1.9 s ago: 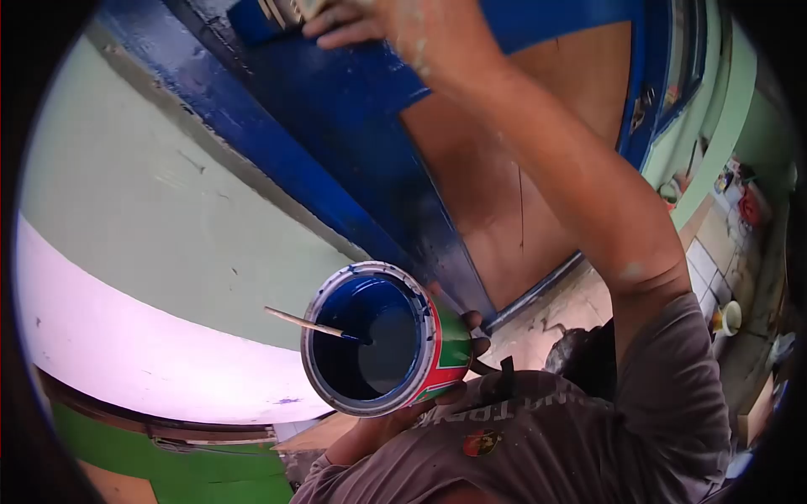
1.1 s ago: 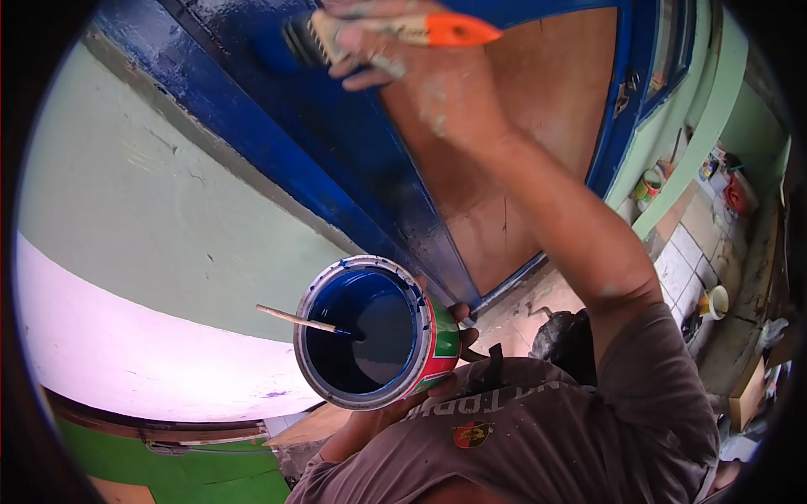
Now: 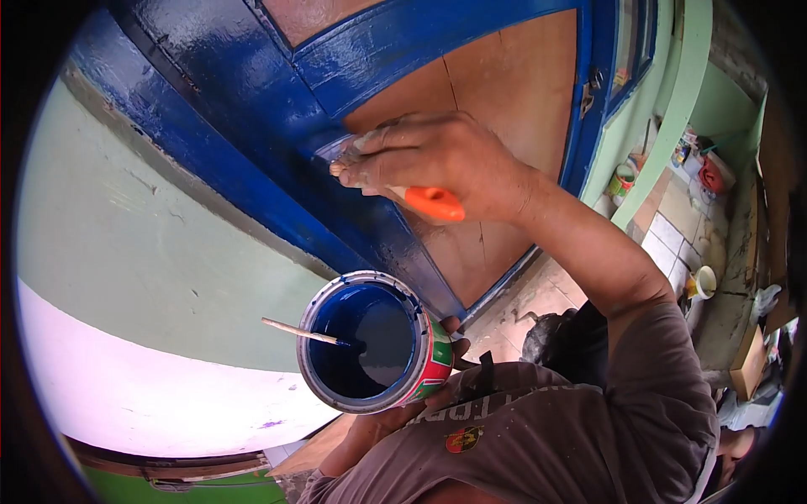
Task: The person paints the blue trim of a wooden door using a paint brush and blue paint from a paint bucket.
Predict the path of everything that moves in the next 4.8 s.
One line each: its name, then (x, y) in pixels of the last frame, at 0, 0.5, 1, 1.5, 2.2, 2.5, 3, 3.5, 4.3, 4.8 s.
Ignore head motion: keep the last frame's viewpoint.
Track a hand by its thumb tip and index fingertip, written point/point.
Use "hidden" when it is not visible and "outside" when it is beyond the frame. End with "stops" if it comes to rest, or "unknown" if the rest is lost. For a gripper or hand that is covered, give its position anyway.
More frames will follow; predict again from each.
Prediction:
paint brush with orange-tipped handle: (378, 181) (392, 163) (429, 78) (431, 39) (491, 71) (434, 93) (287, 77) (350, 17) (416, 258) (393, 242)
open can of blue paint with stir stick: (373, 344) (374, 349) (378, 350) (383, 351) (388, 346) (389, 343) (396, 339) (392, 337) (363, 359) (368, 380)
left hand: (351, 334)/(419, 308) (345, 339)/(418, 313) (351, 338)/(427, 317) (358, 338)/(436, 320) (365, 337)/(443, 322) (353, 346)/(426, 330) (351, 340)/(423, 326) (351, 338)/(418, 326) (348, 341)/(416, 328) (353, 348)/(423, 337)
right hand: (400, 176)/(368, 171) (384, 173)/(365, 168) (405, 85)/(398, 70) (402, 44)/(400, 29) (455, 56)/(469, 49) (386, 93)/(400, 73) (253, 95)/(275, 72) (263, 18)/(354, 30) (429, 267)/(413, 266) (414, 255)/(380, 250)

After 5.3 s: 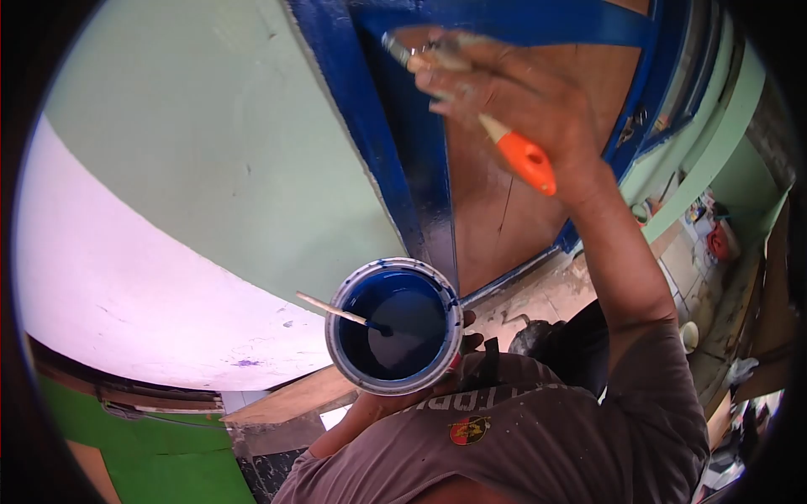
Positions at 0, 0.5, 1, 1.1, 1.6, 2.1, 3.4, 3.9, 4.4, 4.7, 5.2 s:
paint brush with orange-tipped handle: (460, 101) (451, 225) outside (375, 48) hidden hidden hidden hidden hidden (707, 32) (580, 233)
open can of blue paint with stir stick: (395, 328) (405, 332) (420, 320) (421, 316) (410, 327) (409, 327) (434, 295) (457, 266) (459, 291) (466, 316) (488, 290)
left hand: (381, 288)/(460, 284) (368, 319)/(442, 314) (370, 317)/(437, 310) (368, 312)/(428, 303) (356, 303)/(462, 288) (336, 268)/(454, 240) (336, 221)/(431, 196) (341, 202)/(427, 184) (394, 219)/(469, 207) (450, 273)/(515, 261) (466, 292)/(513, 278)
right hand: (451, 108)/(430, 82) (454, 232)/(425, 216) outside (379, 72)/(336, 47) unknown

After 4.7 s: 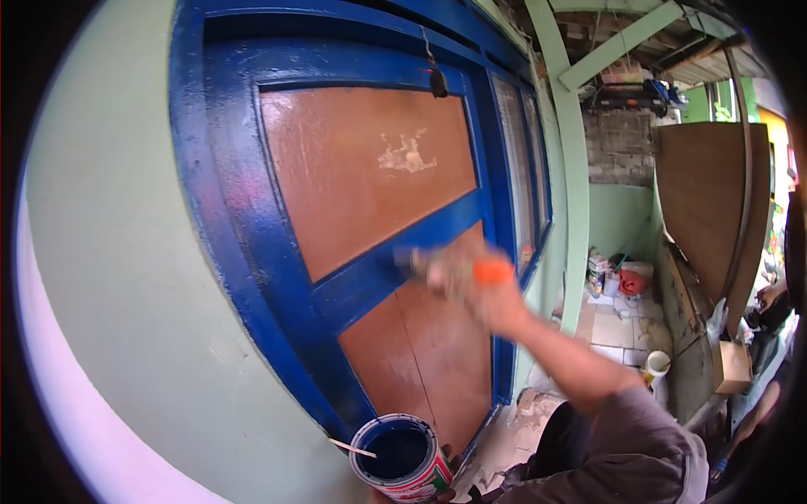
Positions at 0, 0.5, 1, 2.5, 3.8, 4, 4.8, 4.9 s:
paint brush with orange-tipped handle: (451, 267) (453, 387) (479, 410) (592, 420) (582, 401) (583, 397) (577, 388) (577, 387)
open can of blue paint with stir stick: (400, 457) (411, 442) (461, 456) (585, 470) (555, 469) (558, 465) (558, 452) (554, 450)
left hand: (378, 438)/(416, 420) (397, 448)/(425, 430) (497, 468)/(477, 446) (625, 469)/(602, 450) (595, 459)/(567, 457) (598, 452)/(571, 452) (601, 443)/(580, 442) (599, 442)/(577, 441)
right hand: (430, 276)/(425, 264) (450, 388)/(445, 382) (479, 416)/(469, 407) (594, 434)/(584, 422) (583, 412)/(572, 401) (585, 407)/(574, 397) unknown

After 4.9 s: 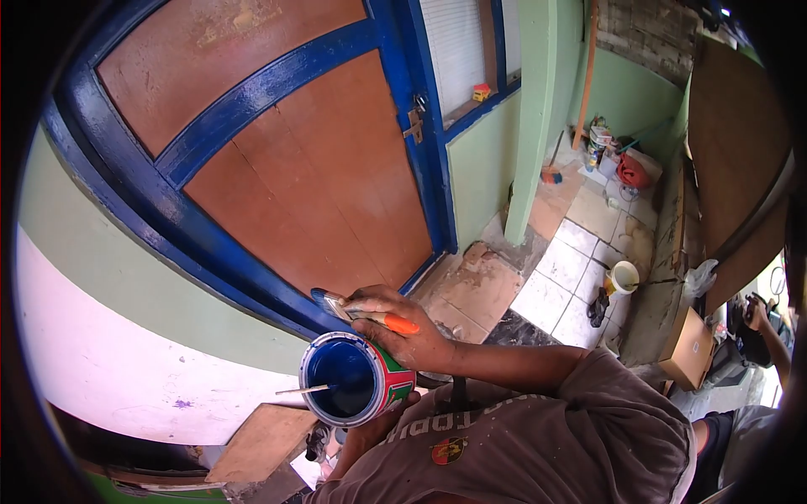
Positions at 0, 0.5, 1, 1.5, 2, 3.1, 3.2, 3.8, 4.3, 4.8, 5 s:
paint brush with orange-tipped handle: (362, 314) (323, 301) (323, 266) (384, 252) (400, 271) (427, 285) (429, 284) (323, 248) (276, 240) (273, 233) (281, 224)
open can of blue paint with stir stick: (354, 379) (318, 362) (273, 348) (304, 344) (329, 338) (348, 337) (347, 334) (295, 299) (271, 288) (273, 282) (277, 272)
left hand: (424, 398)/(403, 378) (372, 390)/(364, 361) (259, 335)/(288, 311) (286, 337)/(319, 304) (304, 332)/(345, 298) (324, 329)/(370, 300) (325, 326)/(370, 298) (280, 300)/(315, 287) (261, 303)/(286, 283) (283, 300)/(292, 277) (288, 293)/(296, 271)
right hand: (357, 329)/(349, 306) (317, 316)/(312, 294) (313, 277)/(314, 261) (378, 258)/(375, 249) (396, 278)/(390, 266) (421, 295)/(421, 278) (420, 293)/(420, 277) (317, 261)/(318, 242) (274, 251)/(272, 236) (272, 243)/(269, 228) (279, 233)/(278, 218)

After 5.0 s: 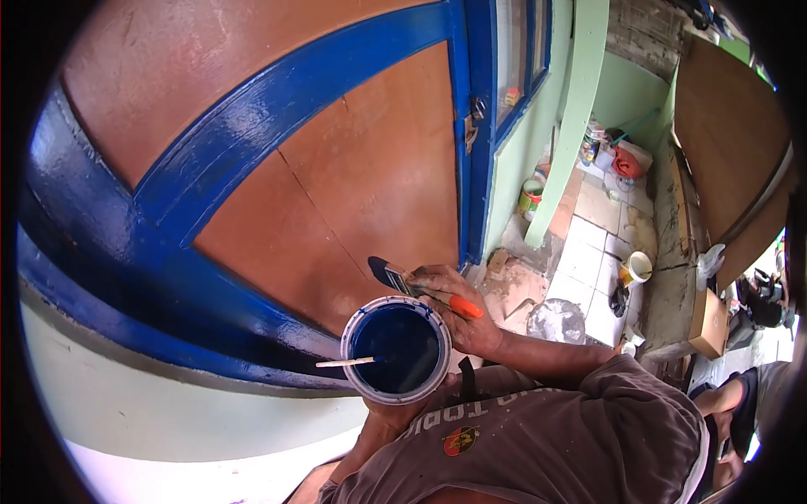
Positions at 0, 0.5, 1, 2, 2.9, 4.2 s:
paint brush with orange-tipped handle: (422, 290) (466, 220) (484, 157) (428, 32) outside (431, 37)
open can of blue paint with stir stick: (396, 350) (442, 293) (478, 223) (407, 231) (393, 233) (400, 229)
left hand: (434, 380)/(419, 342) (483, 325)/(462, 292) (536, 242)/(499, 221) (368, 234)/(422, 208) (357, 242)/(403, 210) (359, 250)/(407, 210)
right hand: (420, 304)/(413, 281) (466, 234)/(461, 216) (490, 161)/(476, 154) (423, 31)/(418, 27) outside (414, 42)/(410, 33)

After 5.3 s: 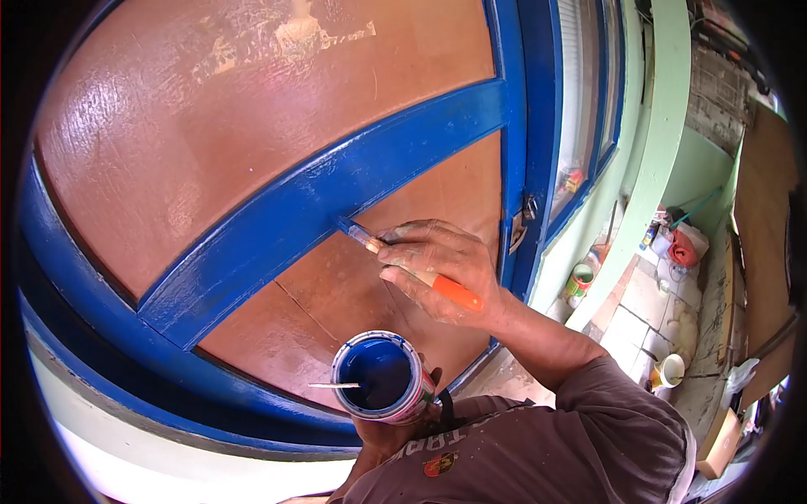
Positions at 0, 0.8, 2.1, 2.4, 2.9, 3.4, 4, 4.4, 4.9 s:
paint brush with orange-tipped handle: (403, 262) (461, 296) (443, 334) (443, 332) (441, 302) (425, 215) (450, 194) (501, 124) (324, 75)
open can of blue paint with stir stick: (381, 377) (397, 381) (402, 386) (402, 384) (389, 354) (348, 325) (341, 308) (326, 330) (317, 347)
left hand: (342, 379)/(402, 354) (369, 381)/(412, 354) (372, 397)/(422, 376) (375, 393)/(423, 372) (358, 361)/(411, 337) (299, 347)/(373, 294) (300, 336)/(371, 284) (284, 361)/(350, 300) (260, 383)/(313, 328)
right hand: (385, 278)/(383, 257) (452, 311)/(451, 291) (438, 354)/(430, 329) (436, 353)/(429, 329) (433, 324)/(427, 299) (414, 224)/(412, 199) (446, 195)/(447, 180) (485, 126)/(490, 119) (318, 35)/(321, 27)

